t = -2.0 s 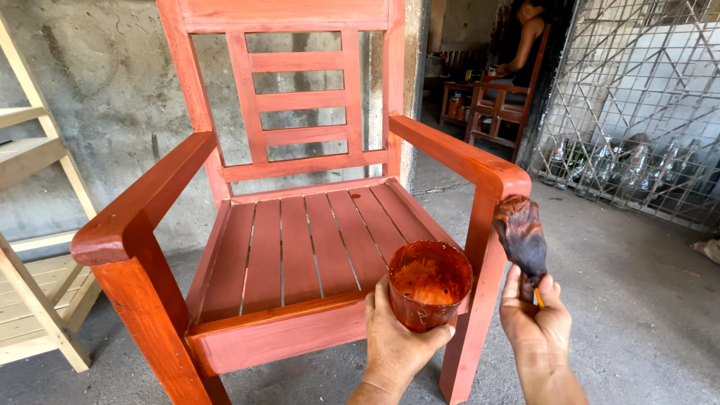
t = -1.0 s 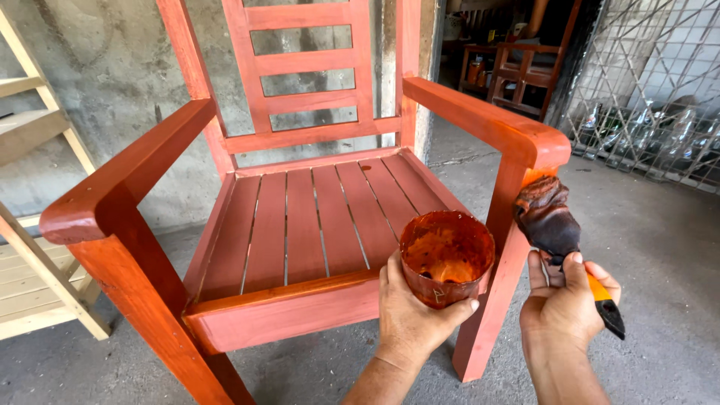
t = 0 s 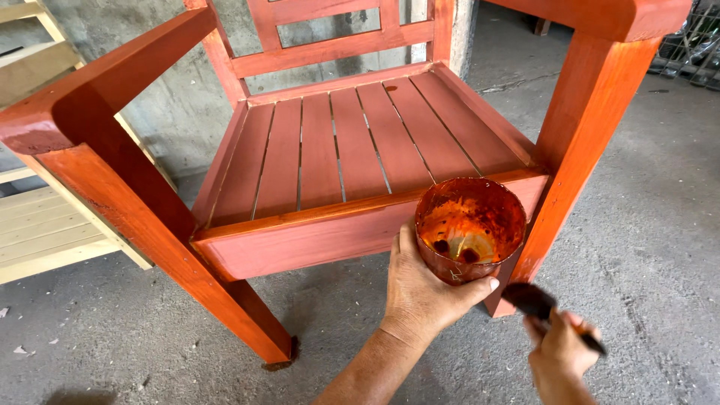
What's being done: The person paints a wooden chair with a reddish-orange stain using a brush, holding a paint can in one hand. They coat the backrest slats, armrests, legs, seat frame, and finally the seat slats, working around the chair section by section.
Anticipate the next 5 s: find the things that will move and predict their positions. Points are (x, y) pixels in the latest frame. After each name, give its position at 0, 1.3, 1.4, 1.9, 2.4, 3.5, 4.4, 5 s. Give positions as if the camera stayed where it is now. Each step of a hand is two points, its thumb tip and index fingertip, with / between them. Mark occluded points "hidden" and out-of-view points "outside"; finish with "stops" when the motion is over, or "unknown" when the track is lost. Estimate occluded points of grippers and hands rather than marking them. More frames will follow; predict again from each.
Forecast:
round can of reddish-orange stain: (469, 228) (488, 248) (488, 247) (502, 241) (480, 240) (477, 215) (457, 199) (458, 194)
paintbrush with yellow and black handle: (549, 314) (518, 327) (522, 327) (616, 242) (553, 325) (637, 214) (549, 256) (507, 295)
left hand: (493, 282)/(429, 225) (498, 295)/(449, 234) (499, 295)/(450, 233) (518, 295)/(457, 227) (496, 292)/(441, 232) (497, 270)/(434, 205) (485, 255)/(414, 190) (488, 254)/(408, 181)
right hand: (559, 302)/(573, 312) (513, 306)/(530, 314) (518, 309)/(532, 317) (631, 239)/(648, 245) (556, 312)/(573, 321) (642, 204)/(662, 209) (536, 274)/(546, 275) (506, 286)/(487, 258)

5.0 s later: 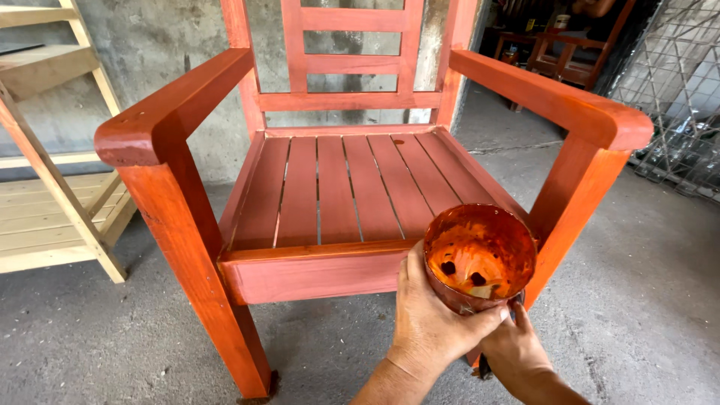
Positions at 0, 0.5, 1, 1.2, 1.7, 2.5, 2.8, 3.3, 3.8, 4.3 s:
round can of reddish-orange stain: (479, 256) (461, 267) (444, 290) (445, 290) (438, 301) (465, 301) (461, 299) (484, 277) (438, 292) (460, 278)
paintbrush with yellow and black handle: (495, 349) (480, 353) (502, 332) (503, 337) (507, 350) hidden hidden (523, 331) hidden hidden
left hand: (502, 312)/(435, 239) (479, 319)/(419, 258) (455, 338)/(406, 270) (455, 338)/(404, 268) (441, 345)/(398, 277) (465, 353)/(424, 283) (465, 351)/(422, 282) (488, 334)/(439, 261) (439, 342)/(397, 272) (461, 333)/(419, 258)
right hand: (494, 340)/(478, 311) (485, 340)/(464, 304) (482, 320)/(486, 307) (466, 324)/(468, 301) (485, 338)/(490, 322) (412, 326)/(412, 304) (434, 316)/(430, 299) (502, 317)/(503, 295) (418, 330)/(414, 309) (444, 299)/(434, 277)

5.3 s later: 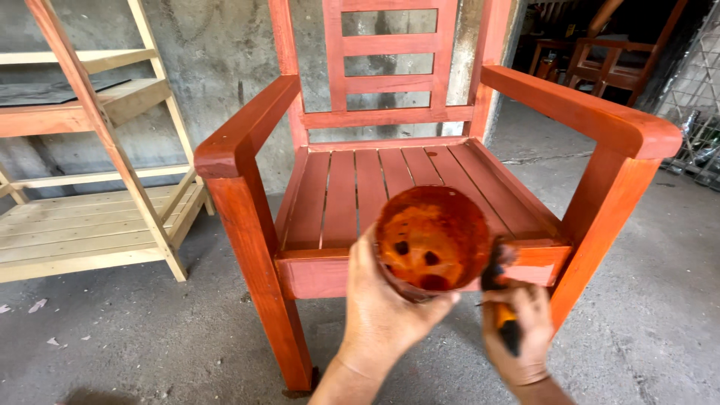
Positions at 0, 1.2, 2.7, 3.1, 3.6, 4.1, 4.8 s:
round can of reddish-orange stain: (432, 242) (291, 231) (317, 230) (261, 233) (228, 235) (231, 236) (252, 234)
paintbrush with yellow and black handle: (499, 295) (469, 296) (576, 303) (367, 320) (321, 319) (318, 311) (330, 223)
left hand: (452, 293)/(381, 220) (316, 272)/(236, 225) (346, 271)/(269, 221) (292, 271)/(211, 230) (262, 274)/(178, 232) (262, 277)/(178, 234) (281, 275)/(198, 230)
right hand: (491, 301)/(495, 297) (464, 306)/(465, 301) (562, 309)/(564, 318) (357, 329)/(358, 325) (308, 328)/(312, 323) (308, 322)/(310, 319) (316, 233)/(314, 226)

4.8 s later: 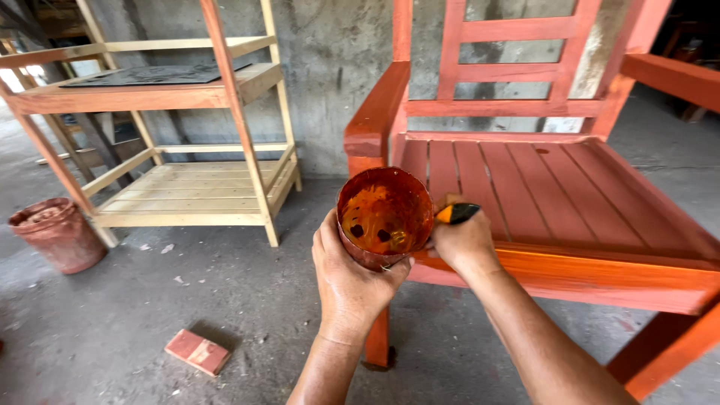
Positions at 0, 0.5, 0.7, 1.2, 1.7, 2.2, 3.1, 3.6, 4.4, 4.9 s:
round can of reddish-orange stain: (385, 217) (458, 218) (478, 222) (421, 209) (408, 211) (462, 215) (396, 216) (400, 216) (435, 211) (389, 210)
paintbrush with yellow and black handle: (447, 215) (683, 251) outside (527, 290) (477, 305) outside (408, 339) (419, 324) (681, 346) (428, 310)
left hand: (408, 260)/(339, 208) (478, 266)/(407, 205) (494, 272)/(426, 205) (441, 255)/(373, 200) (431, 255)/(363, 200) (484, 263)/(414, 202) (417, 261)/(350, 208) (419, 260)/(356, 204) (457, 254)/(389, 200) (416, 252)/(346, 202)
right hand: (431, 223)/(430, 216) (674, 253)/(678, 250) outside (518, 308)/(521, 297) (471, 311)/(477, 314) (718, 355)/outside (391, 336)/(400, 336) (406, 328)/(413, 324) (665, 357)/(674, 355) (415, 315)/(420, 310)

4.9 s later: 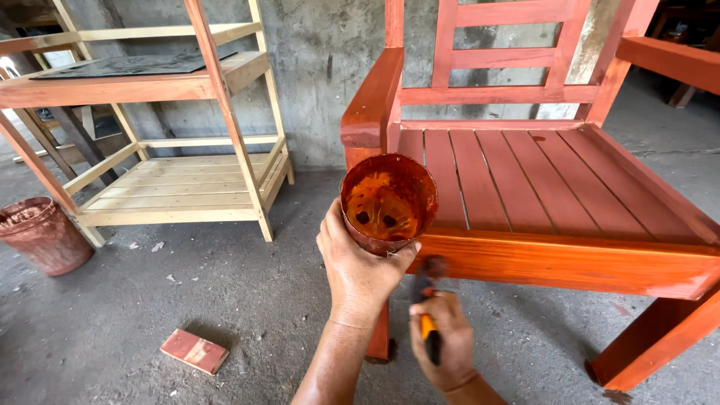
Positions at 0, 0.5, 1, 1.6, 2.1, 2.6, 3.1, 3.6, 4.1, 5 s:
round can of reddish-orange stain: (388, 204) (435, 203) (519, 205) (582, 218) (546, 210) (496, 202) (479, 192) (573, 206) (568, 212) (570, 223)
paintbrush with yellow and black handle: (429, 304) (537, 309) (710, 331) (694, 344) (624, 341) (584, 296) (500, 318) (704, 335) outside (671, 373)
left hand: (416, 246)/(343, 196) (462, 246)/(389, 192) (537, 254)/(464, 189) (599, 273)/(525, 200) (561, 264)/(493, 192) (514, 252)/(440, 185) (495, 239)/(425, 176) (587, 260)/(509, 186) (581, 265)/(513, 193) (578, 272)/(518, 202)
right hand: (416, 309)/(422, 304) (534, 324)/(536, 317) (695, 341)/(706, 336) (676, 354)/(686, 353) (610, 350)/(618, 344) (563, 302)/(569, 293) (491, 325)/(498, 322) (682, 343)/(694, 338) (699, 343)/(713, 340) (657, 384)/(668, 381)

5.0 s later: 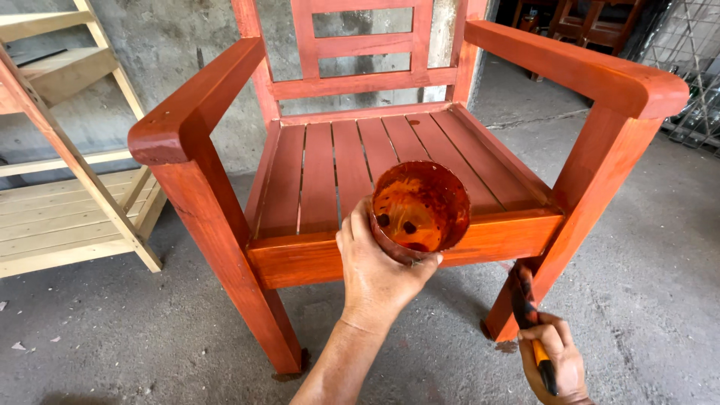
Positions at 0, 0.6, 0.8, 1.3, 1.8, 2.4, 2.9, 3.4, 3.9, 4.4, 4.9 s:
round can of reddish-orange stain: (420, 211) (353, 210) (310, 212) (372, 203) (428, 201) (439, 207) (437, 198) (396, 175) (349, 171) (275, 165) (418, 175)
paintbrush with yellow and black handle: (531, 324) (412, 308) (319, 350) (495, 300) (558, 281) (548, 307) (552, 219) (582, 121) (521, 199) (345, 232) (613, 221)
left hand: (433, 258)/(370, 197) (373, 258)/(297, 200) (335, 260)/(254, 203) (396, 254)/(318, 189) (441, 253)/(373, 188) (455, 261)/(381, 191) (456, 254)/(379, 181) (418, 233)/(337, 166) (375, 227)/(287, 160) (308, 218)/(207, 157) (437, 233)/(360, 166)
right hand: (523, 336)/(529, 331) (397, 313)/(401, 311) (306, 347)/(307, 341) (492, 313)/(491, 306) (541, 294)/(555, 293) (539, 318)/(546, 313) (552, 237)/(547, 226) (561, 173)/(550, 163) (506, 204)/(501, 195) (330, 234)/(329, 226) (610, 223)/(614, 217)

